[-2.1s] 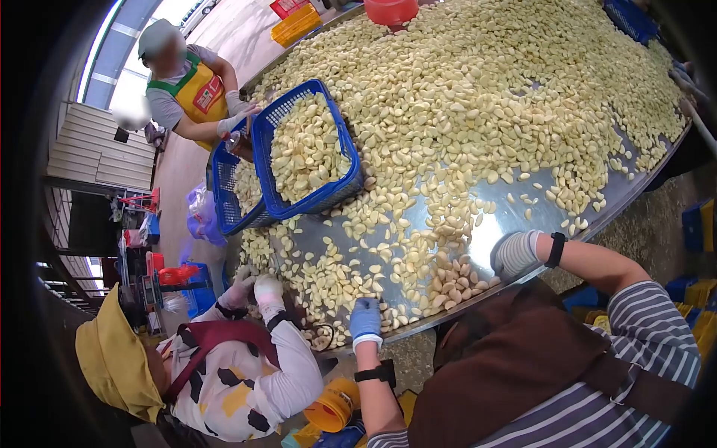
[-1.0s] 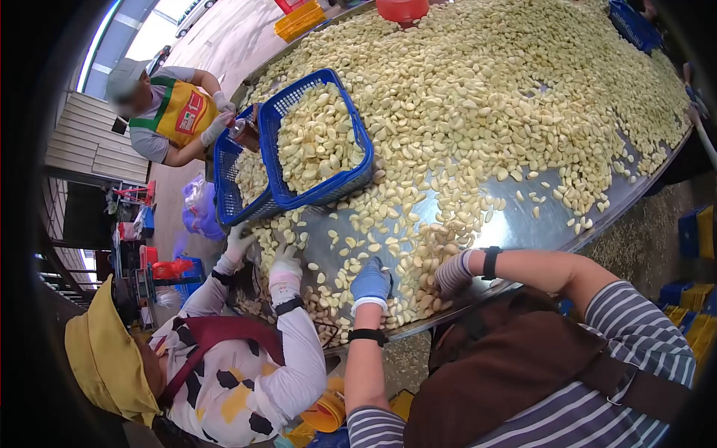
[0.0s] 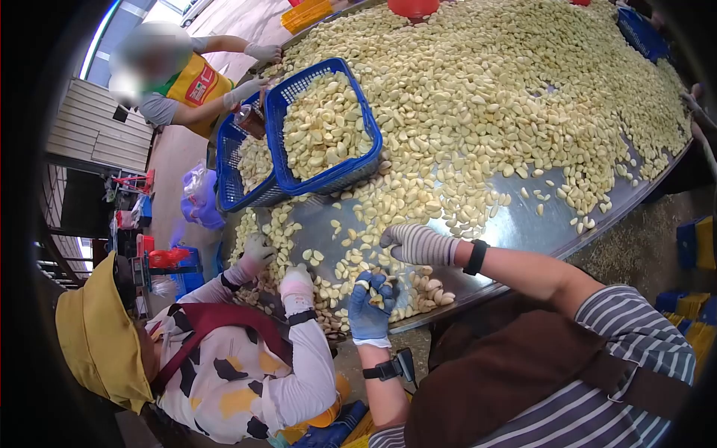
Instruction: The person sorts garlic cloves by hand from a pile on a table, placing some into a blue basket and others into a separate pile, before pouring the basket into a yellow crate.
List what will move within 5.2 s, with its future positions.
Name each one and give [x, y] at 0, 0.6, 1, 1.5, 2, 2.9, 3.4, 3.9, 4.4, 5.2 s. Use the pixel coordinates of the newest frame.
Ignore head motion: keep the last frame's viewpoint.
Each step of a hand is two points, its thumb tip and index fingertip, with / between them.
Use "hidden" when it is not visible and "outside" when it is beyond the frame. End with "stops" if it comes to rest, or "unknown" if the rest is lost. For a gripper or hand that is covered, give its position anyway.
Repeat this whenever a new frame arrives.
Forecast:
handful of peeled garlic cloves: [375, 295] hidden hidden hidden [421, 284] hidden hidden hidden hidden hidden
left hand: [361, 284]/[370, 273] [423, 292]/[420, 291] [419, 294]/[411, 291] [412, 298]/[403, 298] [410, 268]/[423, 268] [369, 210]/[359, 207] [487, 281]/[486, 277] [383, 255]/[379, 254] [398, 213]/[391, 208] [441, 291]/[436, 296]
right hand: [392, 256]/[386, 247] [436, 264]/[428, 261] [445, 256]/[431, 244] [448, 248]/[435, 235] [472, 243]/[465, 240] [423, 149]/[419, 148] [423, 154]/[421, 150] [382, 98]/[377, 102] [450, 222]/[452, 219] [437, 198]/[436, 191]

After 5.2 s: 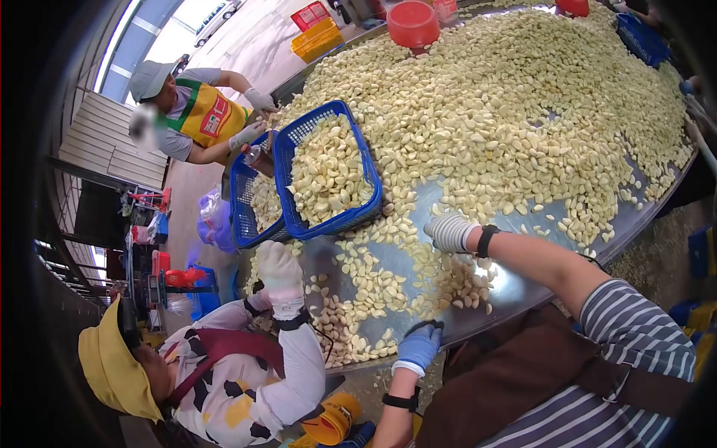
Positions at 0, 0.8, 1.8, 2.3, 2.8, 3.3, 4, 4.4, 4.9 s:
handful of peeled garlic cloves: hidden hidden hidden hidden hidden [438, 287] [413, 277] [400, 271] hidden
left hand: [439, 328]/[435, 332] [450, 321]/[439, 330] [416, 327]/[410, 326] [395, 299]/[391, 291] [392, 296]/[394, 283] [427, 271]/[434, 271] [399, 247]/[391, 248] [396, 256]/[403, 258] [471, 301]/[476, 297]
right hand: [436, 239]/[436, 232] [463, 270]/[466, 264] [420, 230]/[424, 226] [478, 296]/[478, 294] [482, 260]/[481, 254] [471, 262]/[471, 243] [472, 258]/[471, 252] [510, 184]/[506, 179] [516, 194]/[514, 189]

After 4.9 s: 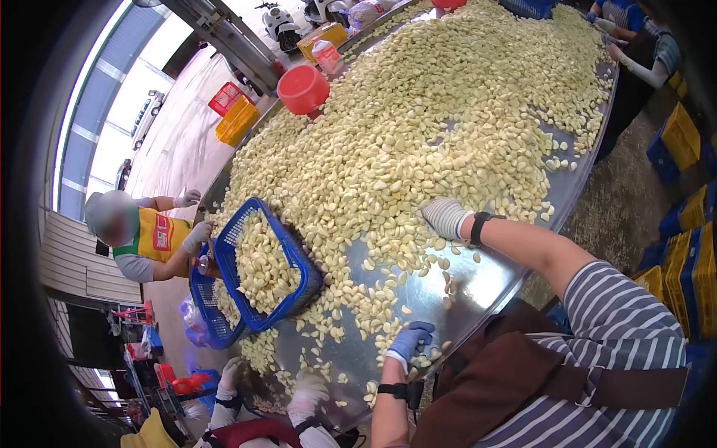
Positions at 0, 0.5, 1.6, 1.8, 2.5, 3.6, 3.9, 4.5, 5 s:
handful of peeled garlic cloves: hidden hidden [397, 312] [429, 321] [400, 330] hidden hidden hidden [355, 350]
left hand: [429, 333]/[433, 328] [393, 258]/[385, 251] [405, 312]/[406, 304] [429, 315]/[438, 303] [400, 317]/[403, 312] [422, 277]/[413, 270] [338, 340]/[325, 338] [375, 332]/[372, 332] [347, 341]/[351, 346]
right hand: [434, 222]/[431, 217] [427, 242]/[424, 231] [452, 220]/[454, 223] [459, 190]/[458, 196] [443, 223]/[444, 218] [435, 211]/[437, 208] [437, 220]/[436, 218] [425, 202]/[430, 210] [410, 221]/[410, 218]

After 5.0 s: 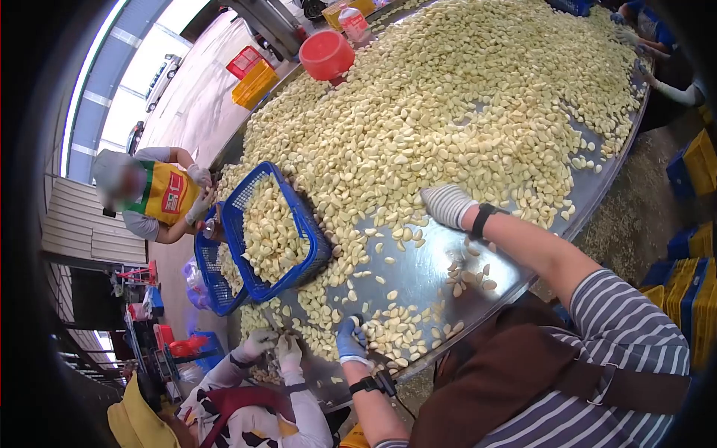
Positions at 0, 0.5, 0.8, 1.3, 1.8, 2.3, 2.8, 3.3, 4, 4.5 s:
handful of peeled garlic cloves: [357, 327] hidden hidden hidden hidden hidden [336, 333] [218, 221] hidden hidden
left hand: [350, 317]/[354, 323] [376, 313]/[379, 316] [424, 290]/[417, 290] [419, 308]/[418, 308] [321, 316]/[317, 318] [340, 317]/[341, 321] [323, 319]/[326, 316] [275, 293]/[282, 286] [382, 330]/[380, 324] [382, 324]/[376, 319]
right hand: [429, 200]/[430, 198] [416, 258]/[421, 263] [414, 285]/[417, 286] [405, 326]/[406, 319] [475, 283]/[480, 275] [422, 210]/[423, 209] [379, 244]/[379, 251] [368, 180]/[368, 163] [334, 241]/[344, 235] [436, 235]/[442, 228]

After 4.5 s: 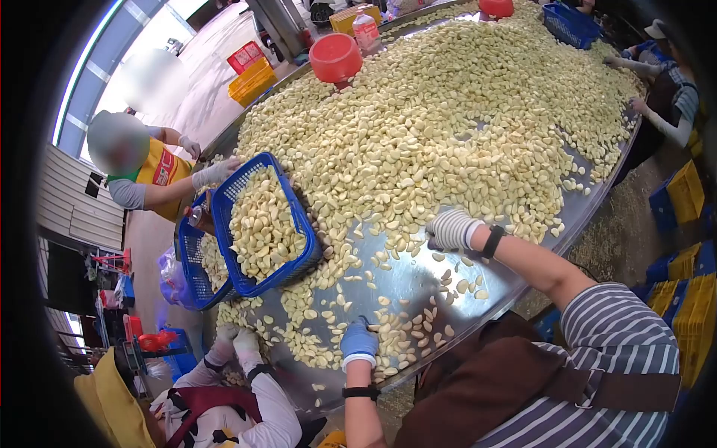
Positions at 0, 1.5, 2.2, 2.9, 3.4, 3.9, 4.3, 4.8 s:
left hand: [371, 330]/[365, 325] [403, 250]/[396, 252] [374, 250]/[368, 238] [393, 323]/[373, 294] [364, 331]/[356, 323] [369, 332]/[363, 328] [378, 339]/[370, 329] [307, 333]/[301, 329]
right hand: [434, 242]/[439, 236] [404, 226]/[402, 218] [390, 220]/[392, 193] [419, 188]/[414, 165] [400, 299]/[400, 296] [310, 265]/[306, 257] [380, 311]/[378, 308] [380, 316]/[378, 312]

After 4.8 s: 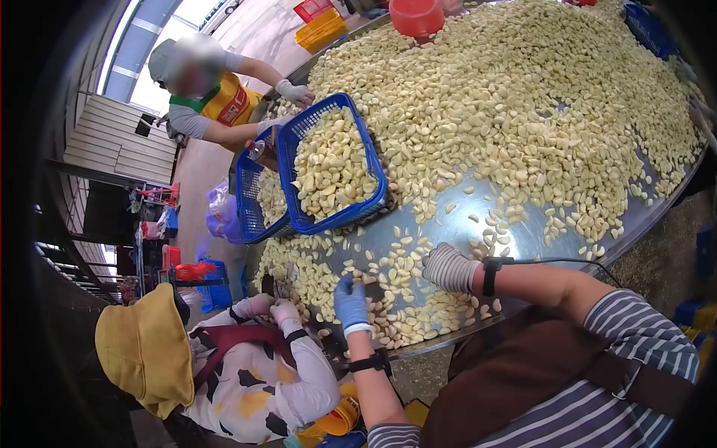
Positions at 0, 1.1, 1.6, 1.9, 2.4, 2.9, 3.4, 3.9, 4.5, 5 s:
small handful of peeled garlic cloves: hidden hidden hidden [463, 276] [418, 240] [364, 197] hidden hidden hidden hidden
left hand: [357, 280]/[352, 275] [368, 285]/[366, 281] [463, 286]/[454, 263] [468, 276]/[459, 255] [467, 256]/[468, 248] [389, 196]/[375, 190] [512, 285]/[516, 261] [459, 220]/[454, 213] [448, 239]/[443, 236] [411, 273]/[414, 270]
right hand: [435, 276]/[434, 271] [377, 223]/[382, 219] [454, 284]/[458, 283] [474, 254]/[479, 271] [576, 314]/[582, 307] [547, 171]/[550, 162] [485, 183]/[483, 178] [525, 157]/[520, 157] [495, 198]/[495, 194] [501, 225]/[502, 220]

